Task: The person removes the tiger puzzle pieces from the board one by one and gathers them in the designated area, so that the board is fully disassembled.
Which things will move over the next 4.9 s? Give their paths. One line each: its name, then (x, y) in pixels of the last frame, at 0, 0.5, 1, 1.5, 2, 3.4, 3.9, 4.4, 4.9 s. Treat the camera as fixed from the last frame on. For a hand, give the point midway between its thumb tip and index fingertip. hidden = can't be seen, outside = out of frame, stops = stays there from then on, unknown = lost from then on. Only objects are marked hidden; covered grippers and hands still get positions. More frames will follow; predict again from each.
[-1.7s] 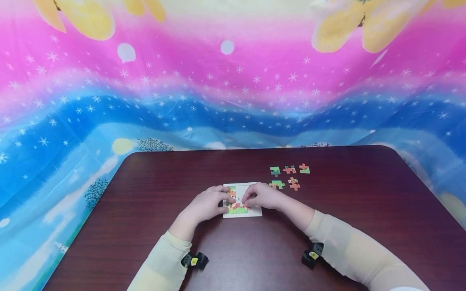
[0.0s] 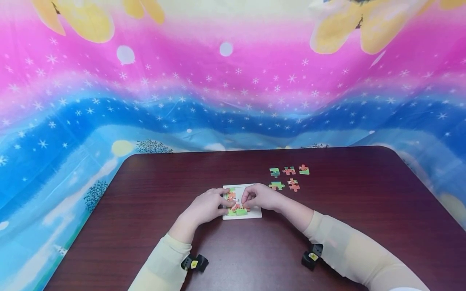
orange and green puzzle edge piece: (242, 210) (241, 210) (241, 208) (243, 201) (252, 192) (301, 178) (314, 177) (311, 182) (309, 183)
right hand: (246, 207) (246, 205) (245, 203) (247, 196) (258, 187) (308, 173) (320, 174) (316, 177) (314, 179)

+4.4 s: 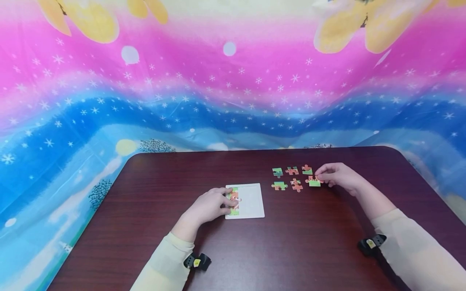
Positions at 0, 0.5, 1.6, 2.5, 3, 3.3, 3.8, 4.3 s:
right hand: (319, 177) (317, 179) (316, 178) (314, 170) (303, 169) (295, 168) (275, 169) (262, 171)

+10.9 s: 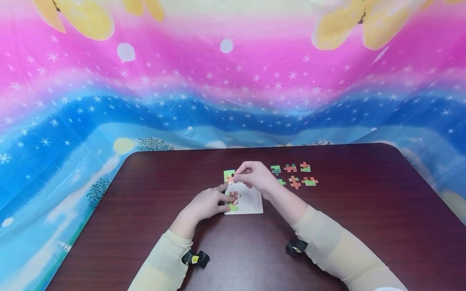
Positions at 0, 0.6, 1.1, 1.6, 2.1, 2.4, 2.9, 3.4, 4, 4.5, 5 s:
green corner puzzle piece: (229, 176) (247, 174) (267, 175) (281, 180) (284, 188) (282, 192) (281, 195) stops
right hand: (236, 179) (254, 176) (275, 178) (289, 183) (291, 191) (288, 195) (287, 197) (288, 197) (288, 196) (287, 192) (283, 185)

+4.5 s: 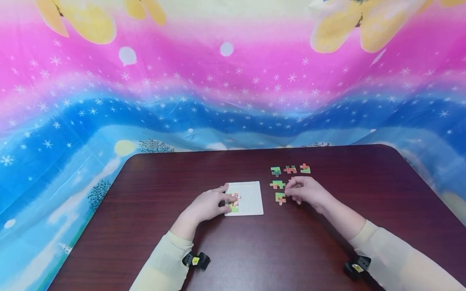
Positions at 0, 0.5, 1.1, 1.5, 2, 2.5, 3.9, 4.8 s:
right hand: (288, 193) (283, 186) (274, 184) (265, 182) (249, 183) (240, 187) (238, 196) (238, 196)

